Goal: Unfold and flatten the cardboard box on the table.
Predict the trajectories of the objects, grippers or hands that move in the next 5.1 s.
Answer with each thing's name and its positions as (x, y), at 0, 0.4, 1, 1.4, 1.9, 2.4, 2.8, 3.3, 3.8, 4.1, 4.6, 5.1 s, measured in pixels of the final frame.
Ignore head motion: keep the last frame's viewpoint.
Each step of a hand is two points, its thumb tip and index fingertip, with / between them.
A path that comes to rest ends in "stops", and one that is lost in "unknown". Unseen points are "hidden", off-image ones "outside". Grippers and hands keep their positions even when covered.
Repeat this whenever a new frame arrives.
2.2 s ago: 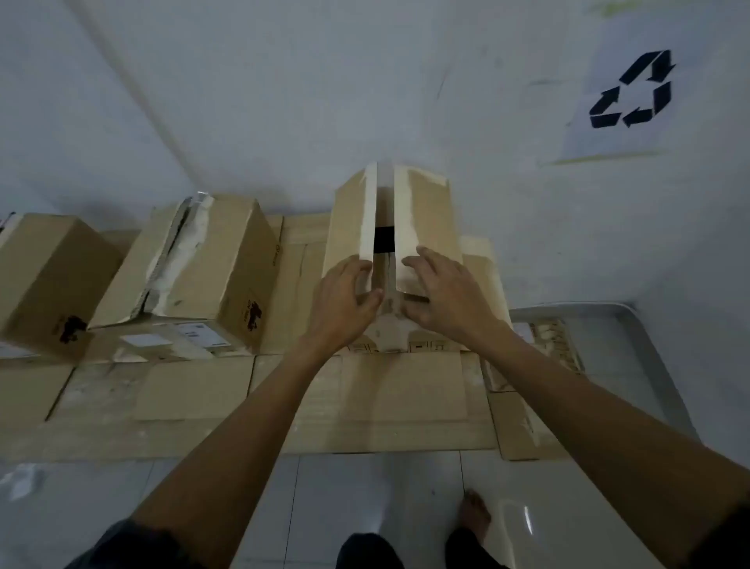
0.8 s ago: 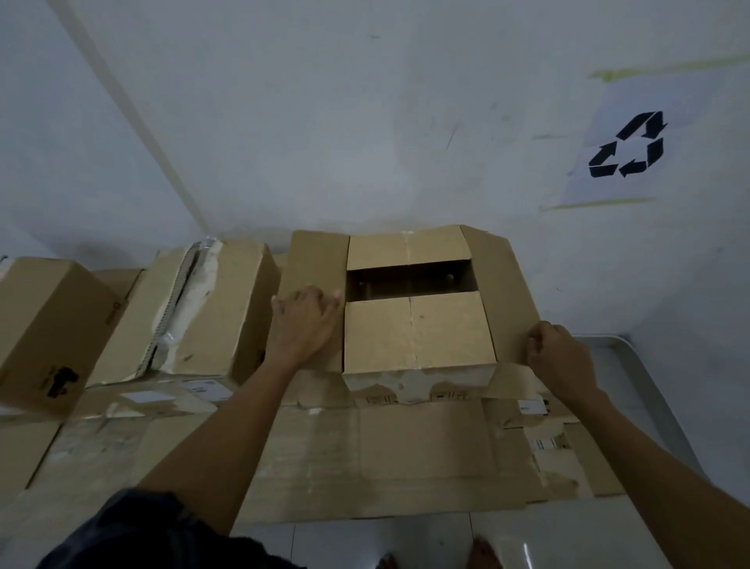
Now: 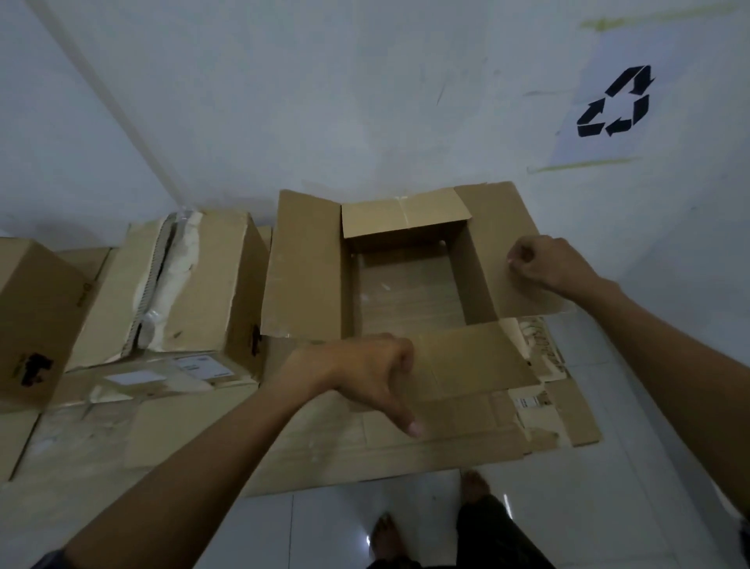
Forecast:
cardboard box with white shipping label: (410, 293) (420, 276) (432, 253) (435, 231) (441, 141) (426, 340) (419, 363) (412, 349) (413, 344) (411, 346) (410, 349) (417, 347)
left hand: (418, 431)/(413, 375) (447, 378)/(434, 334) (453, 328)/(447, 312) (407, 214)/(377, 240) (311, 143)/(297, 163) (321, 372)/(318, 375) (347, 434)/(309, 437) (411, 352)/(378, 320) (409, 345)/(382, 320) (370, 323)/(349, 311) (347, 317)/(329, 307) (346, 314)/(288, 319)
right hand: (513, 260)/(512, 260) (439, 238)/(443, 212) (438, 147)/(447, 134) (472, 104)/(482, 100) (650, 72)/(646, 63) (569, 351)/(584, 352) (488, 411)/(487, 375) (422, 367)/(422, 328) (417, 361)/(418, 328) (404, 335)/(411, 313) (409, 333)/(415, 314) (502, 317)/(541, 318)

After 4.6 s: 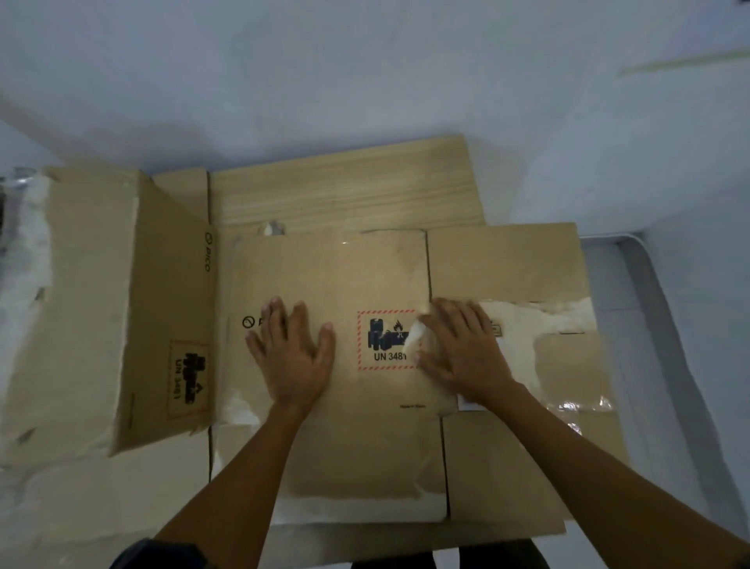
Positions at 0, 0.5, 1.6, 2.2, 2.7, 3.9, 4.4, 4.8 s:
cardboard box with white shipping label: (416, 373) (419, 368) (625, 404) (666, 377) (573, 352) (546, 357) (542, 346) (544, 342)
left hand: (326, 326)/(301, 304) (324, 323)/(241, 329) (710, 306)/(555, 248) (738, 269)/(690, 215) (614, 288)/(602, 258) (546, 354)/(514, 337) (537, 360)/(518, 343) (550, 395)/(537, 360)
right hand: (416, 354)/(424, 317) (552, 330)/(603, 321) outside (735, 497)/(712, 491) (595, 425)/(591, 417) (575, 407)/(572, 404) (559, 395)/(553, 386) (557, 393)/(548, 395)

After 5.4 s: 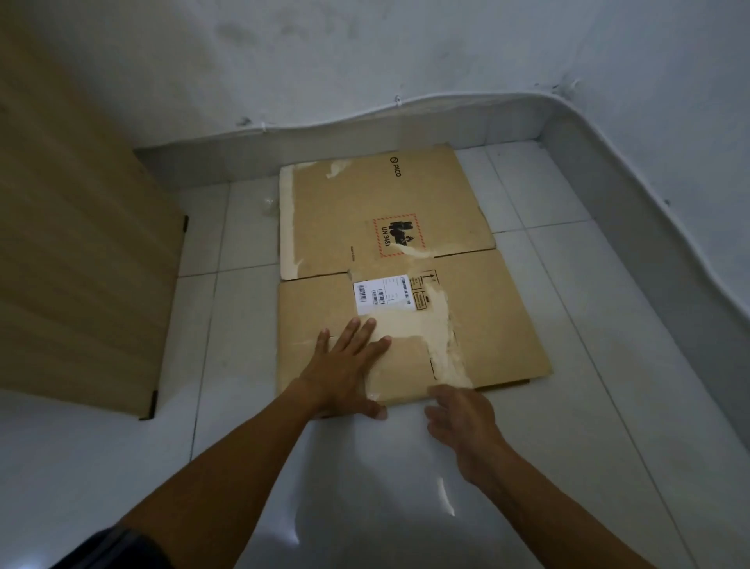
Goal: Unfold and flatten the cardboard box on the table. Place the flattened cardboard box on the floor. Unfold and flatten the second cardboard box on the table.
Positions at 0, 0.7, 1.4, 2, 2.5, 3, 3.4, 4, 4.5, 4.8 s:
cardboard box with white shipping label: (396, 276) (386, 239) (356, 174) (356, 174) (356, 174) hidden hidden hidden hidden hidden
left hand: (386, 413)/(387, 333) (381, 339)/(355, 272) unknown
right hand: (424, 391)/(430, 392) (401, 343)/(403, 288) unknown

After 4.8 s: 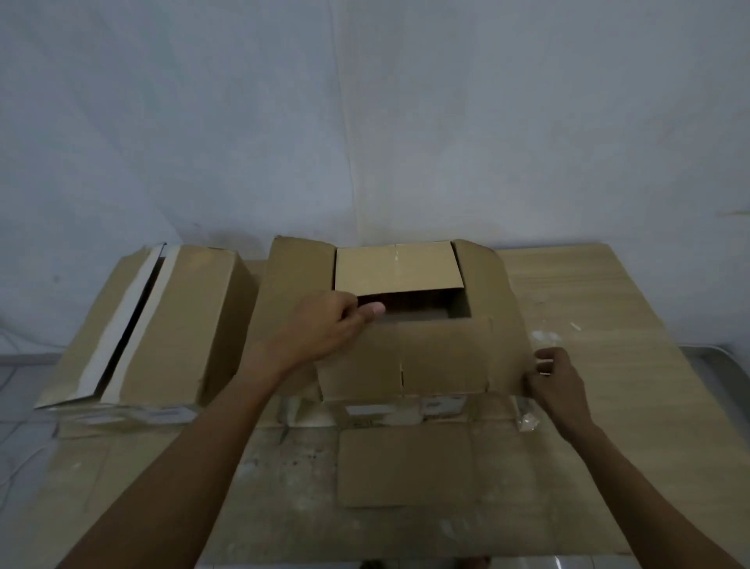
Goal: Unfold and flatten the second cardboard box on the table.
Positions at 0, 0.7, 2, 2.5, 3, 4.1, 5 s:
cardboard box with torn corrugated flap edges: (398, 328) (400, 349) (453, 251) (470, 369) (473, 406) (466, 415) (465, 409)
left hand: (384, 307)/(351, 328) (422, 505)/(423, 403) (377, 183)/(360, 213) (387, 383)/(382, 390) (401, 422)/(372, 437) (444, 403)/(421, 366) (381, 374)/(358, 360)
right hand: (530, 380)/(536, 360) (438, 317)/(435, 291) (661, 134)/(641, 132) (661, 400)/(649, 397) (599, 463)/(592, 454) (473, 415)/(468, 378) (517, 411)/(523, 387)

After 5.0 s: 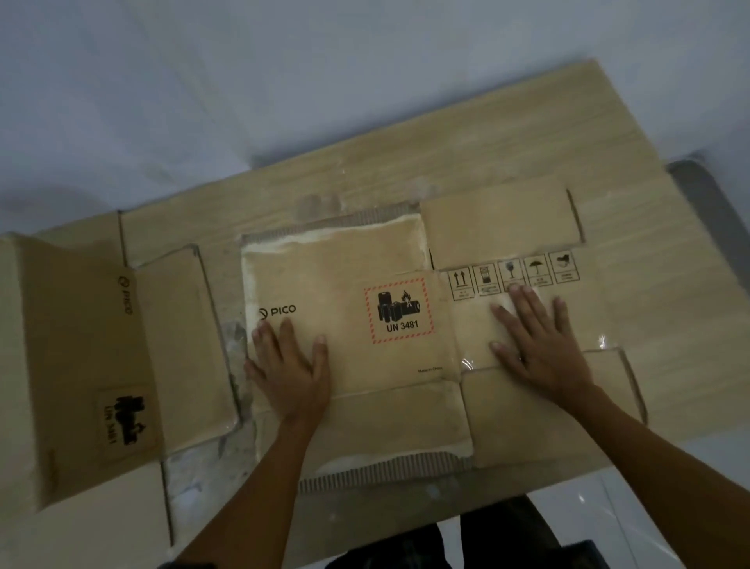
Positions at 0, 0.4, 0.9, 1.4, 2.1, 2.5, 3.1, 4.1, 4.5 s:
cardboard box with torn corrugated flap edges: (434, 334) (430, 334) (473, 336) outside outside outside (643, 287) (639, 279) (633, 281)
left hand: (318, 339)/(286, 325) (308, 334)/(256, 341) (337, 272)/(269, 290) outside outside outside (638, 317)/(620, 302) (654, 320)/(625, 301) (634, 336)/(621, 306)
right hand: (495, 339)/(498, 300) (521, 323)/(541, 285) (637, 311)/(636, 306) outside outside outside (659, 329)/(652, 324) (643, 316)/(635, 310) (648, 324)/(648, 335)

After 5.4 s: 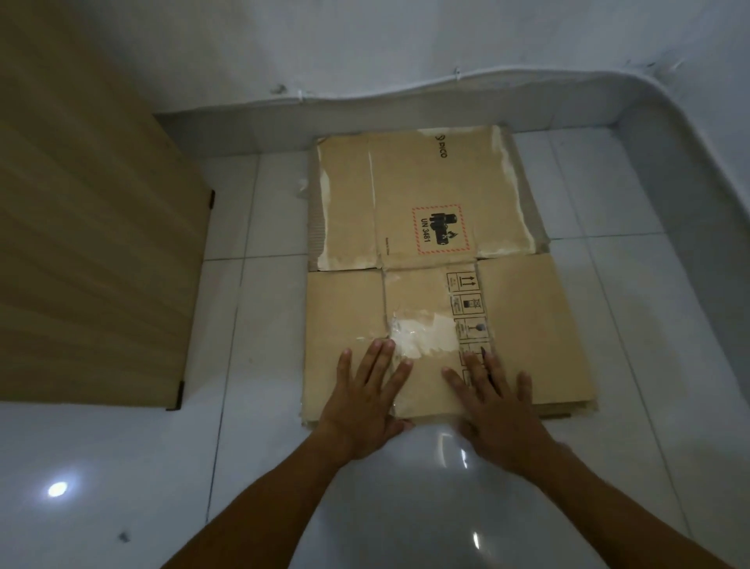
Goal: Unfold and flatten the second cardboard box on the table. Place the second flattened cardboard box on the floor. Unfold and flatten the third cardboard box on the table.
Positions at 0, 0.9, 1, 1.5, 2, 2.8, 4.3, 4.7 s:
cardboard box with torn corrugated flap edges: (434, 272) (402, 181) (402, 181) (402, 181) hidden hidden hidden hidden

